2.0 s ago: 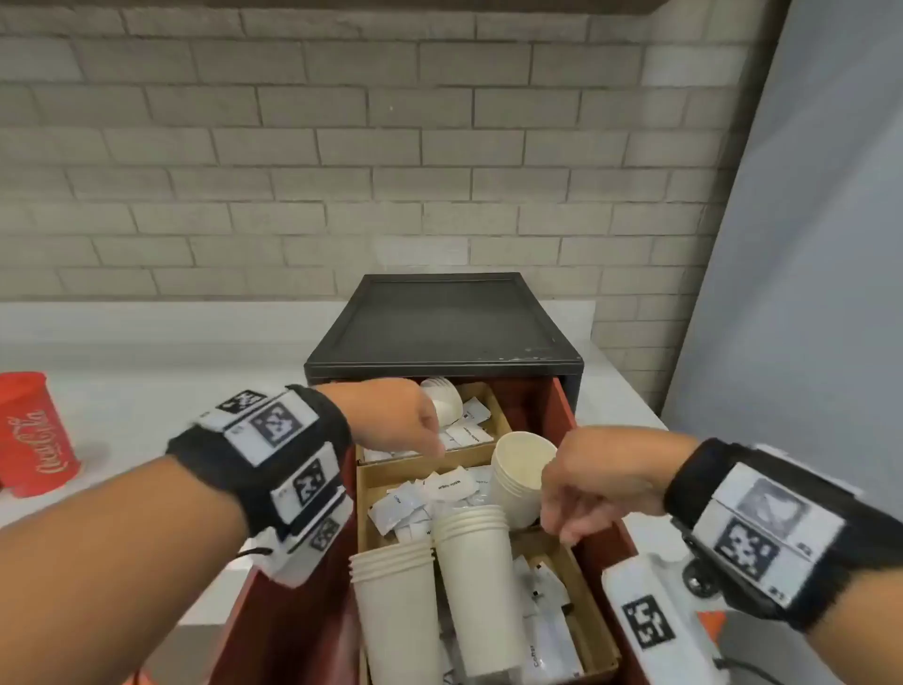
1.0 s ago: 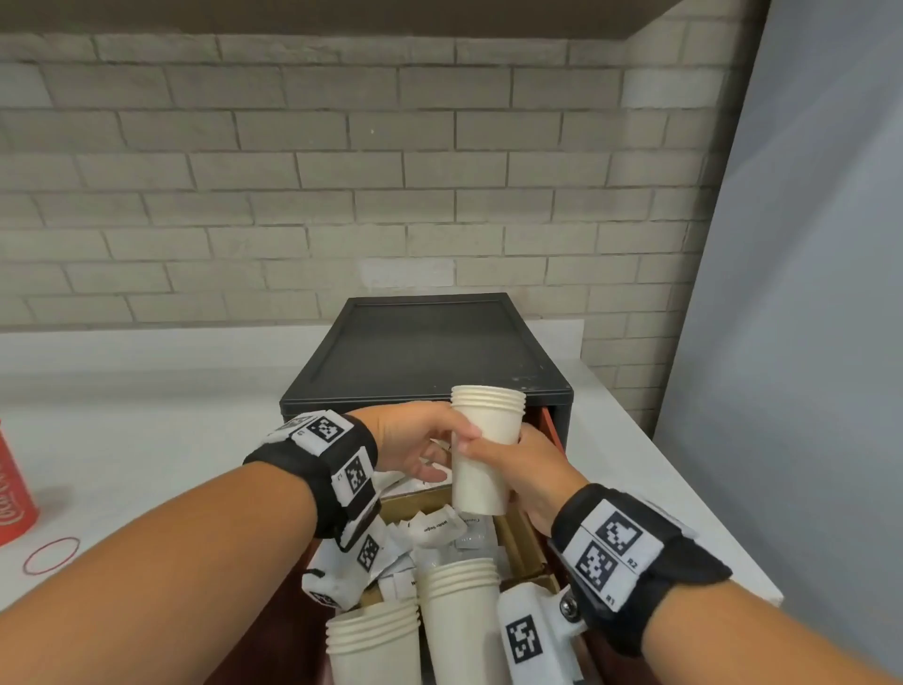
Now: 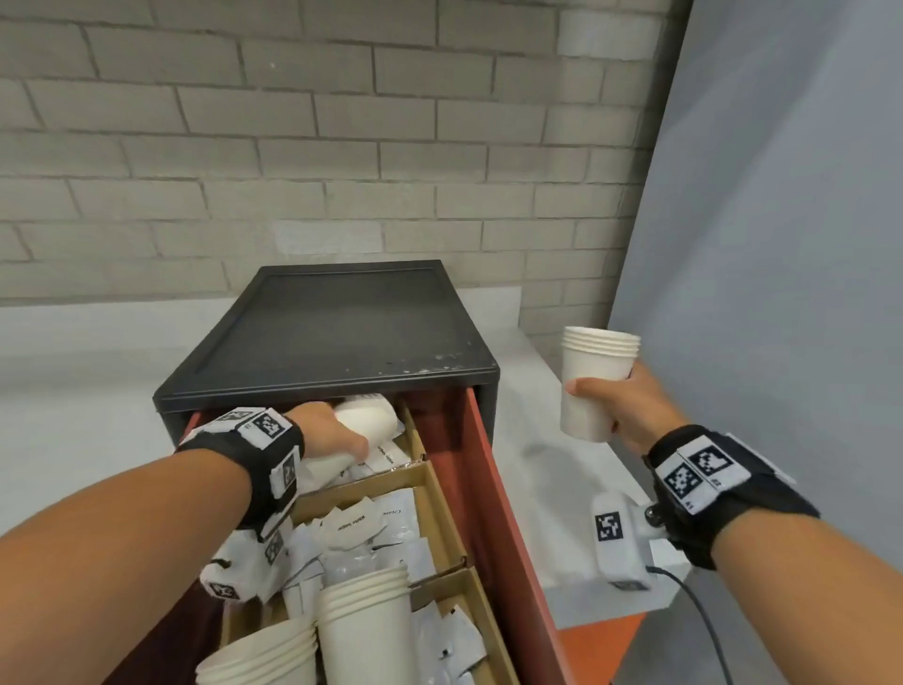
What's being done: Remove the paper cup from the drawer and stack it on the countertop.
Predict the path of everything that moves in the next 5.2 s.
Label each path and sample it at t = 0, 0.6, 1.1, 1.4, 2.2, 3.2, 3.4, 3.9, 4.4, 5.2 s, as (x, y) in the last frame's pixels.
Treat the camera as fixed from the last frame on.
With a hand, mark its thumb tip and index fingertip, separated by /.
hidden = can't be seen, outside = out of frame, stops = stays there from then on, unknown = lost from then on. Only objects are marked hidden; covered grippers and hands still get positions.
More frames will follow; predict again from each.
stack of white paper cups: (595, 383) (590, 442) (582, 552) stops
stack of white paper cups: (350, 434) (381, 404) (422, 403) (454, 426) (572, 413) (526, 463) stops
stack of white paper cups: (368, 631) (368, 631) (368, 631) (368, 631) (442, 579) (364, 424) (359, 415) (387, 409) (395, 421) (464, 408)
stack of white paper cups: (261, 660) (261, 660) (261, 660) (261, 660) (261, 660) (261, 660) (261, 660) (261, 660) outside (350, 491)
left hand: (371, 456)/(341, 435) (410, 435)/(406, 409) (461, 403)/(473, 389) (413, 557)/(374, 578) (486, 620)/(429, 540) (400, 422)/(401, 392) (399, 421)/(397, 372) outside/(359, 632) outside (348, 501)/(334, 433)
right hand: (565, 387)/(572, 360) (576, 480)/(587, 462) (460, 385)/(431, 403) (429, 408)/(425, 394) (537, 397)/(546, 370) (541, 430)/(545, 440) (419, 385)/(421, 390) (358, 388)/(362, 359) (371, 396)/(373, 364) (451, 375)/(453, 353)

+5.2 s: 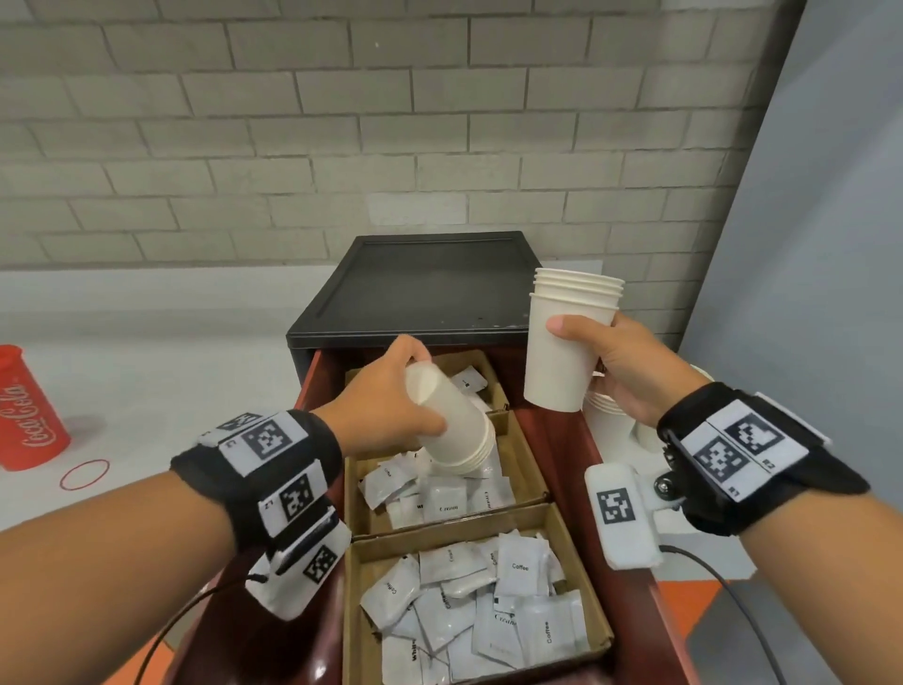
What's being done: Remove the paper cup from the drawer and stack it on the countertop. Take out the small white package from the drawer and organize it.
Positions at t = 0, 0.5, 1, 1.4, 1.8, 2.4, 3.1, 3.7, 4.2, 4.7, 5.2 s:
stack of white paper cups: (569, 339) (657, 335) (733, 454) (716, 440) stops
stack of white paper cups: (450, 419) (450, 471) (490, 389) (545, 367) (660, 355) (649, 464) (649, 442) stops
bunch of small white packets: (468, 387) (468, 387) (468, 387) (468, 387) (468, 387) (468, 387) (468, 387) (468, 387) (396, 385) (399, 377) (422, 464)
left hand: (450, 426)/(439, 368) (469, 504)/(460, 421) (527, 396)/(512, 367) (582, 364)/(575, 313) (681, 400)/(641, 310) (439, 420)/(422, 413) (428, 449)/(412, 435) (424, 386)/(416, 396) (397, 365)/(413, 394) (402, 373)/(411, 395) (437, 418)/(432, 416)
right hand: (548, 320)/(550, 300) (631, 322)/(628, 300) (694, 460)/(711, 421) (719, 507)/(739, 522) (632, 390)/(610, 328) (617, 493)/(646, 442) (645, 421)/(648, 443) (449, 387)/(480, 391) (391, 424)/(416, 415) (415, 398)/(414, 391) (461, 517)/(457, 495)

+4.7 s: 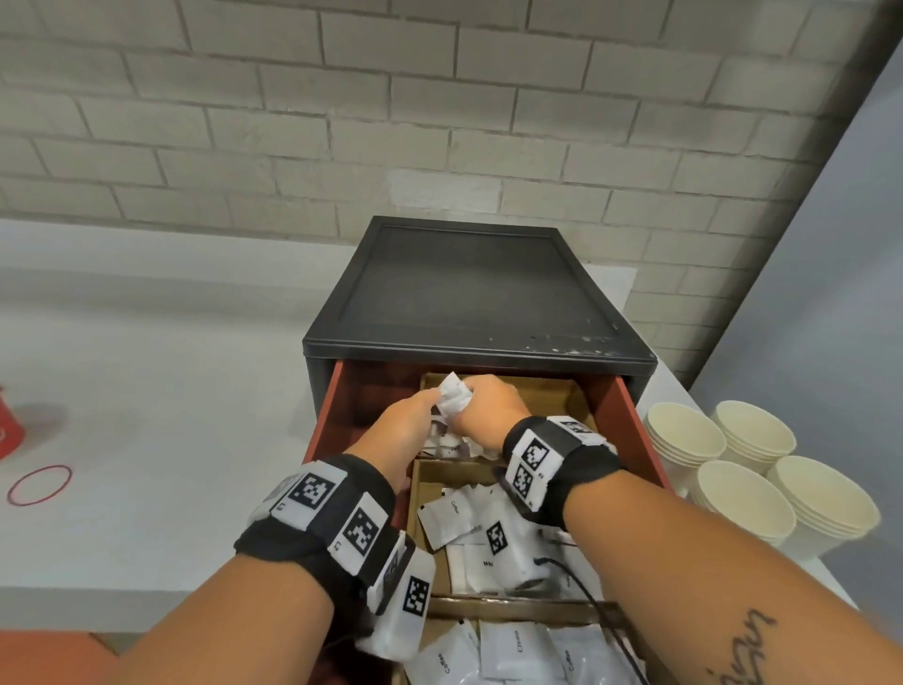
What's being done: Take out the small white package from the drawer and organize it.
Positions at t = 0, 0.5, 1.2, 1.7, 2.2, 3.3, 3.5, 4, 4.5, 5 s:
bunch of small white packets: (451, 414) (499, 549) hidden hidden hidden hidden hidden hidden hidden hidden
bunch of small white sachets: (468, 537) (468, 537) (545, 531) (566, 530) (580, 560) (490, 563) (475, 567) (427, 561) (428, 558) (425, 551)
handful of small white packets: hidden (472, 431) (460, 435) (460, 435) (460, 435) (458, 442) (466, 450) (486, 441) (483, 425) (449, 406)
left hand: (435, 392)/(440, 416) (481, 456)/(471, 450) (547, 592)/(508, 496) (552, 564)/(540, 544) (613, 612)/(629, 584) (465, 424)/(457, 417) (470, 437)/(459, 435) (478, 452)/(456, 438) (475, 438)/(470, 418) (457, 422)/(447, 396)
right hand: (448, 422)/(445, 412) (525, 603)/(519, 572) (677, 519)/(670, 507) (652, 521)/(639, 481) (652, 517)/(635, 483) (511, 524)/(528, 513) (461, 549)/(501, 491) (427, 584)/(453, 520) (436, 581)/(445, 529) (422, 581)/(432, 538)

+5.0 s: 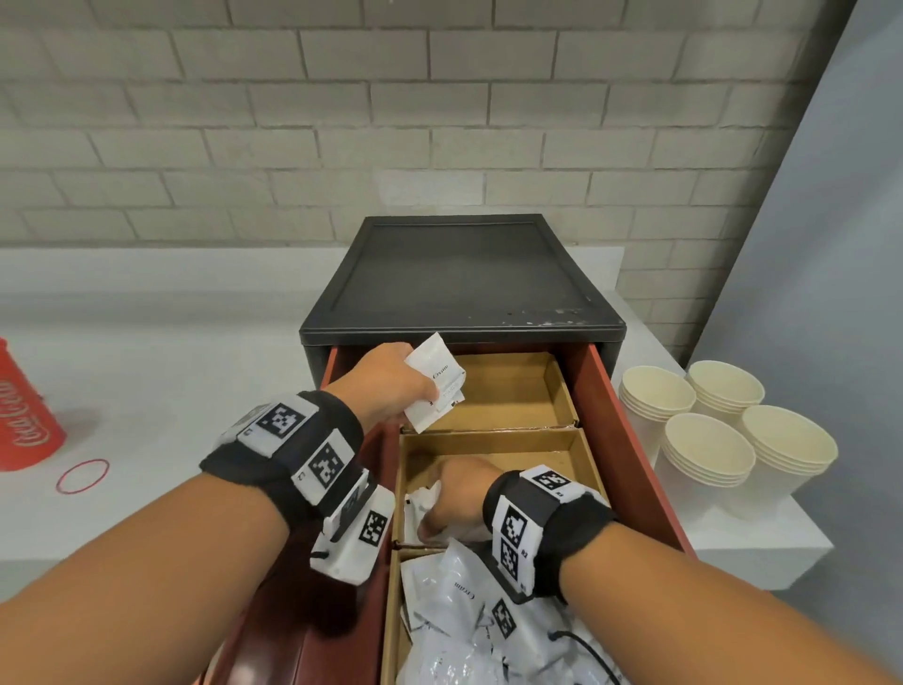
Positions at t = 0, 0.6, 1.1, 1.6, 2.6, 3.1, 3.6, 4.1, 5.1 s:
bunch of small white sachets: (422, 511) (492, 392) hidden hidden hidden hidden hidden hidden hidden
handful of small white packets: (435, 380) (467, 399) (449, 391) (404, 373) (415, 379) (412, 379) (425, 388) stops
white sugar packet: hidden hidden hidden (487, 408) (440, 311) stops
small white sachet: hidden hidden hidden hidden (500, 379) (500, 384) (499, 390) stops
white creamer packet: hidden hidden hidden hidden hidden (437, 383) (459, 426) (484, 475) (484, 475)
white sugar packet: hidden hidden hidden hidden hidden hidden hidden (428, 365) (462, 292)
left hand: (442, 393)/(433, 372) (463, 407)/(476, 390) (458, 361)/(490, 366) (429, 368)/(418, 346) (445, 387)/(425, 345) (414, 366)/(414, 355) (454, 396)/(450, 353) (453, 391)/(439, 339) (447, 390)/(434, 342)
right hand: (419, 536)/(429, 502) (471, 371)/(469, 355) (444, 371)/(452, 359) (450, 364)/(456, 362) (493, 356)/(498, 359) (435, 392)/(433, 367) (407, 370)/(427, 327) (420, 352)/(416, 320) (425, 312)/(431, 312)

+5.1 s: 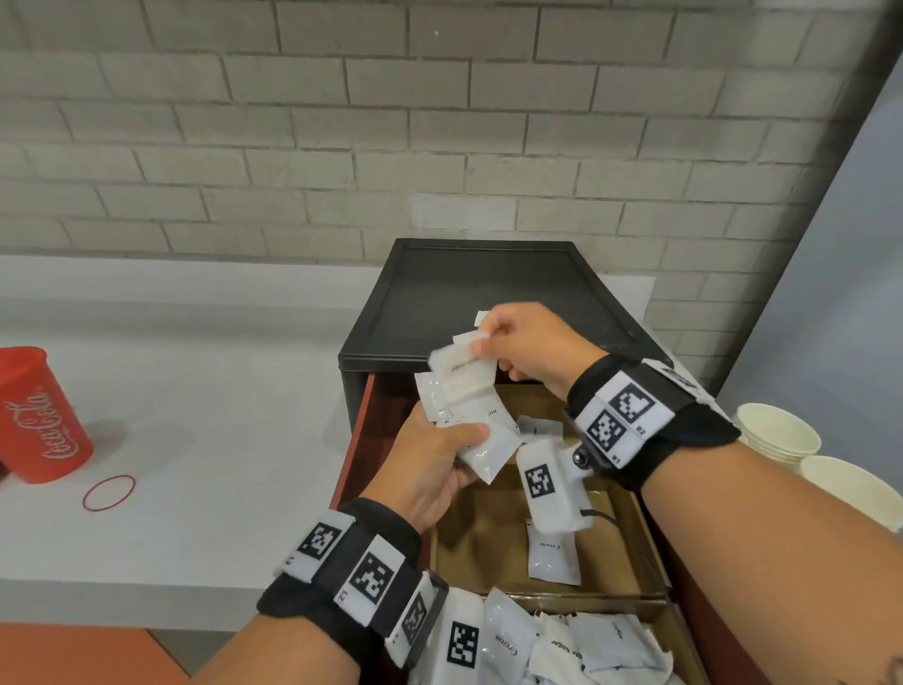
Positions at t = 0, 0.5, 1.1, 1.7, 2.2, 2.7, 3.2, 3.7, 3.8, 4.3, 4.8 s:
handful of small white packets: (468, 421) (444, 411) (440, 406) (475, 421) (484, 438) (476, 448) (472, 433) (488, 427) (504, 442) hidden hidden
left hand: (491, 427)/(478, 375) (450, 396)/(440, 378) (452, 401)/(427, 388) (455, 411)/(460, 402) (492, 443)/(486, 410) (470, 441)/(473, 407) (467, 422)/(468, 391) (478, 405)/(479, 404) (481, 409)/(483, 409) (598, 597)/(585, 551) outside/(692, 684)
right hand: (470, 343)/(478, 344) (460, 441)/(455, 388) (538, 432)/(520, 410) (518, 418)/(505, 386) (506, 410)/(502, 384) (522, 421)/(512, 431) (538, 385)/(526, 377) (503, 410)/(479, 392) (527, 422)/(497, 412) (662, 406)/(640, 403) (670, 503)/(666, 420)

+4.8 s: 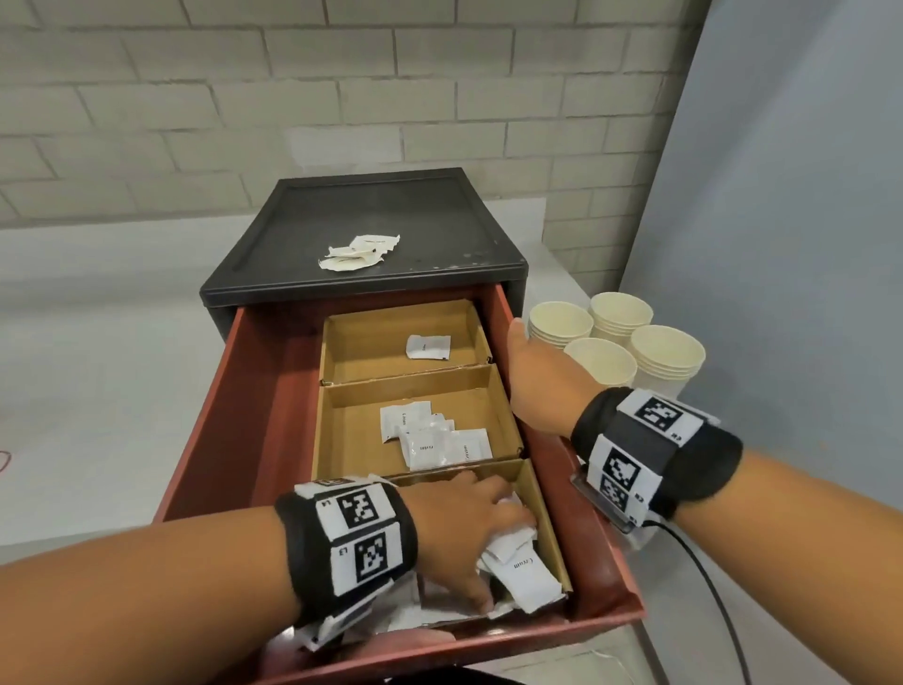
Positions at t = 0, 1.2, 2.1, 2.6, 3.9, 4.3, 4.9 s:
handful of white sugar and creamer packets: (508, 554) (348, 323) (327, 327) (320, 334) (312, 332) (320, 330) (327, 336)
small white paper packet: hidden hidden hidden (378, 337) (381, 313) (363, 227) (304, 239)
left hand: (486, 603)/(540, 518) (371, 326)/(366, 297) (357, 333)/(359, 319) (358, 332)/(348, 314) (357, 331)/(344, 307) (359, 334)/(349, 311) (365, 341)/(363, 307)
right hand: (523, 381)/(518, 312) (424, 287)/(430, 267) (367, 303)/(363, 292) (396, 297)/(375, 289) (384, 297)/(378, 291) (378, 219)/(379, 205) (323, 257)/(325, 257)

